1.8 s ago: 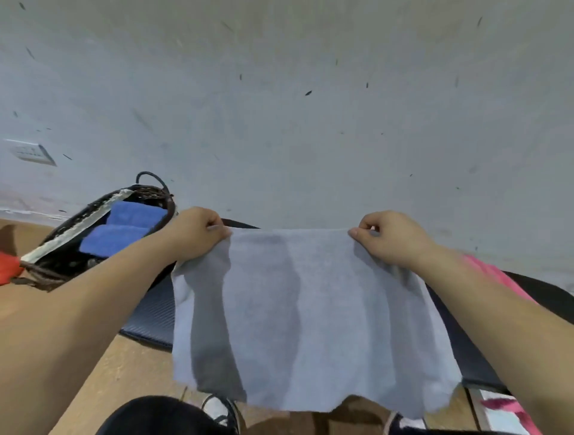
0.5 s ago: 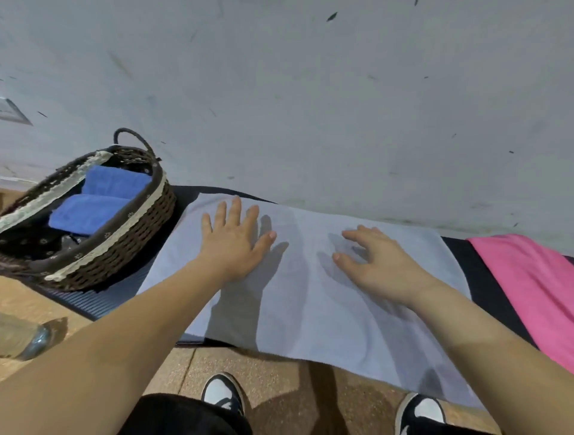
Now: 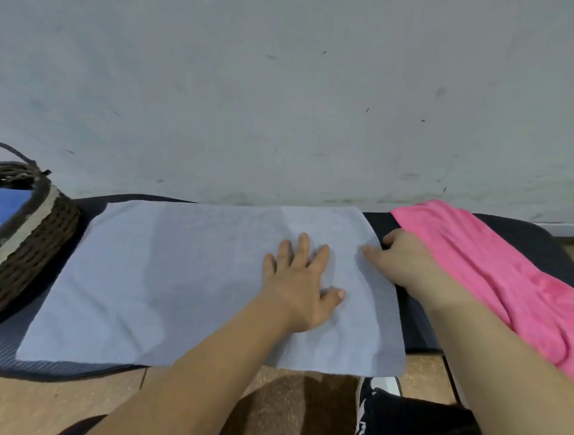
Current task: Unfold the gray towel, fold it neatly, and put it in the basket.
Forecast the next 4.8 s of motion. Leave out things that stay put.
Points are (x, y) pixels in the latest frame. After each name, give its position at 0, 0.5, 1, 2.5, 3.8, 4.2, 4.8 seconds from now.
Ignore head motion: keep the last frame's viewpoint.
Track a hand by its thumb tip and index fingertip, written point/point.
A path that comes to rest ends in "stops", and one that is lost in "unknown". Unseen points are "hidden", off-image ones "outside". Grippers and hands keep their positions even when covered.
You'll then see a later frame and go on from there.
gray towel: (220, 283) (228, 283) (229, 280) (234, 283) (220, 284) (222, 288) (219, 282)
left hand: (341, 287)/(323, 241) (353, 295)/(334, 246) (358, 298)/(340, 253) (398, 298)/(390, 316) (290, 322)/(298, 313) (288, 321)/(288, 326) (289, 310)/(283, 314)
right hand: (364, 249)/(381, 259) (377, 233)/(378, 218) (398, 231)/(393, 231) (393, 220)/(405, 210) (292, 230)/(311, 232) (348, 232)/(341, 230) (341, 231)/(348, 238)

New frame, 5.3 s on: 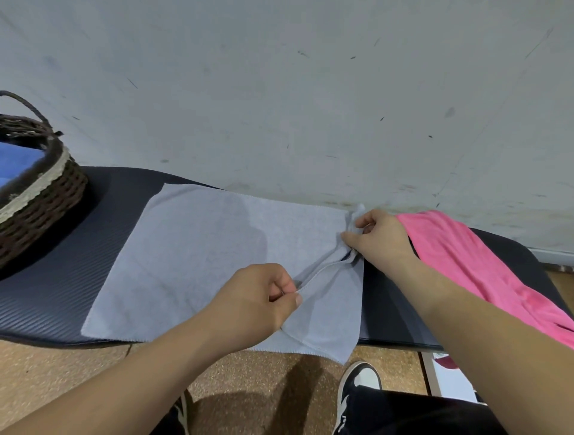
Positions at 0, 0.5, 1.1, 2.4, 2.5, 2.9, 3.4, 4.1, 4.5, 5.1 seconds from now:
gray towel: (231, 265) (243, 240) (202, 283) (235, 283) (235, 283) (229, 280) (240, 277) (233, 270) (272, 276) (275, 265)
left hand: (299, 292)/(291, 298) (256, 282)/(249, 290) (114, 288)/(101, 304) (146, 292)/(121, 293) (145, 293)/(110, 297) (132, 287)/(116, 291) (131, 262)/(120, 265) (225, 293)/(195, 256) (250, 288)/(241, 230) (253, 302)/(246, 245)
right hand: (347, 234)/(357, 226) (317, 155)/(317, 160) (182, 178)/(182, 182) (241, 212)/(251, 204) (218, 194)/(233, 191) (216, 181)/(224, 185) (256, 193)/(262, 202) (257, 259)/(261, 222) (286, 295)/(309, 250) (285, 280)/(293, 237)

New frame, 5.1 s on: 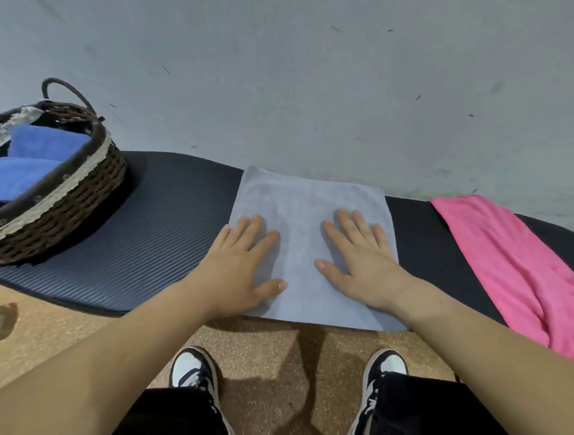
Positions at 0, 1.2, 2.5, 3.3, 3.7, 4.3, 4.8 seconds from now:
gray towel: (307, 247) (310, 244) (312, 254) (298, 246) (341, 255) (356, 259) (342, 254)
left hand: (286, 281)/(277, 227) (236, 277)/(238, 281) (254, 209)/(245, 199) (250, 199)/(232, 213) (331, 198)/(319, 200) (362, 222)/(347, 207) (336, 242)/(315, 238)
right hand: (317, 261)/(324, 219) (351, 301)/(363, 305) (377, 221)/(382, 226) (319, 272)/(330, 219) (373, 218)/(374, 240) (374, 232)/(380, 245) (349, 283)/(353, 215)

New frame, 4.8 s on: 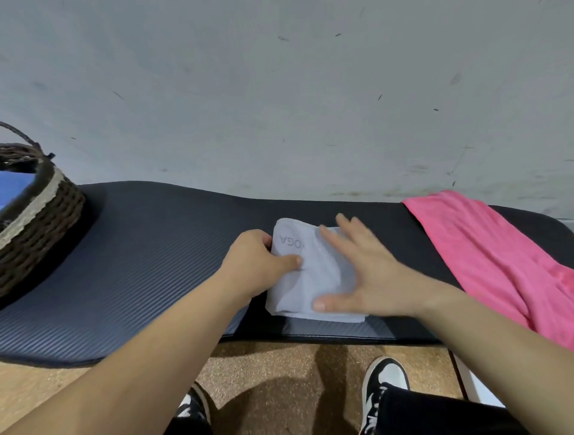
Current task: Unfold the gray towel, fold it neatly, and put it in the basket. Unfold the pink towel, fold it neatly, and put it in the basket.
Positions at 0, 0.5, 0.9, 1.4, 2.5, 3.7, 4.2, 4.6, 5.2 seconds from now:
gray towel: (309, 271) (322, 269) (352, 271) (350, 269) (115, 261) outside outside outside outside
left hand: (302, 258)/(282, 256) (303, 246)/(294, 233) (360, 250)/(348, 234) (363, 271)/(330, 256) (85, 280)/(78, 241) outside outside outside (275, 217)/(275, 225)
right hand: (315, 304)/(319, 228) (332, 295)/(337, 231) (357, 265)/(352, 238) (362, 243)/(355, 254) (157, 268)/(168, 272) outside outside outside (308, 222)/(322, 234)

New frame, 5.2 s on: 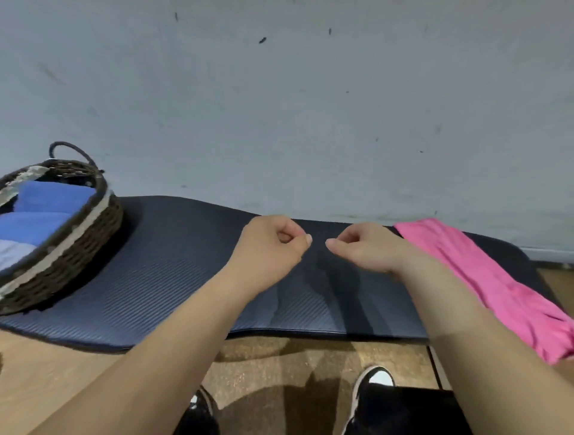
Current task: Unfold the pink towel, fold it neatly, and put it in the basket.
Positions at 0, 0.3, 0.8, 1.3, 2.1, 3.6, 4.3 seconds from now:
pink towel: (462, 265) (462, 265) (489, 280) (449, 283) (314, 304) (306, 346) (272, 271)
left hand: (308, 233)/(307, 239) (363, 244)/(367, 250) (372, 270)/(374, 275) (367, 242)/(371, 249) (284, 271)/(251, 273) (195, 267)/(181, 263) (208, 226)/(200, 203)
right hand: (328, 238)/(336, 248) (433, 237)/(439, 233) (458, 249)/(462, 256) (381, 240)/(383, 247) (303, 278)/(315, 272) (390, 259)/(398, 274) (318, 220)/(327, 206)

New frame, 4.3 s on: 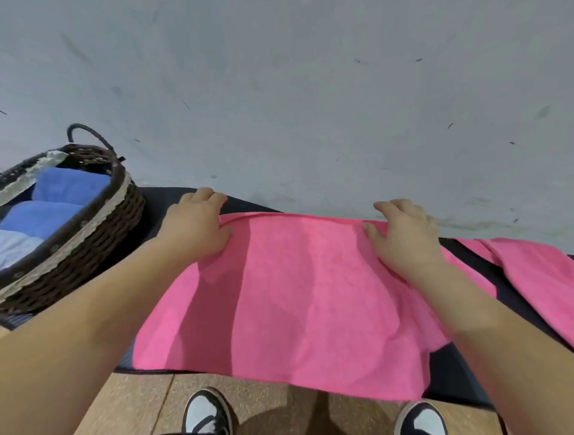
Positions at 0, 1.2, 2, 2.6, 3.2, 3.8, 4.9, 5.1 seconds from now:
pink towel: (305, 300) (313, 292) (293, 300) (291, 294) (295, 297) (324, 309) (339, 289) (340, 288)
left hand: (229, 227)/(223, 199) (236, 287)/(219, 243) (268, 253)/(250, 224) (415, 340)/(391, 284) (396, 248)/(392, 265) (377, 202)/(382, 207) (485, 307)/(473, 251) (499, 307)/(480, 251)
right hand: (365, 227)/(377, 209) (253, 287)/(285, 244) (300, 262)/(315, 240) (439, 280)/(467, 296) (396, 274)/(415, 252) (451, 325)/(445, 333) (515, 293)/(533, 290) (518, 288)/(531, 286)

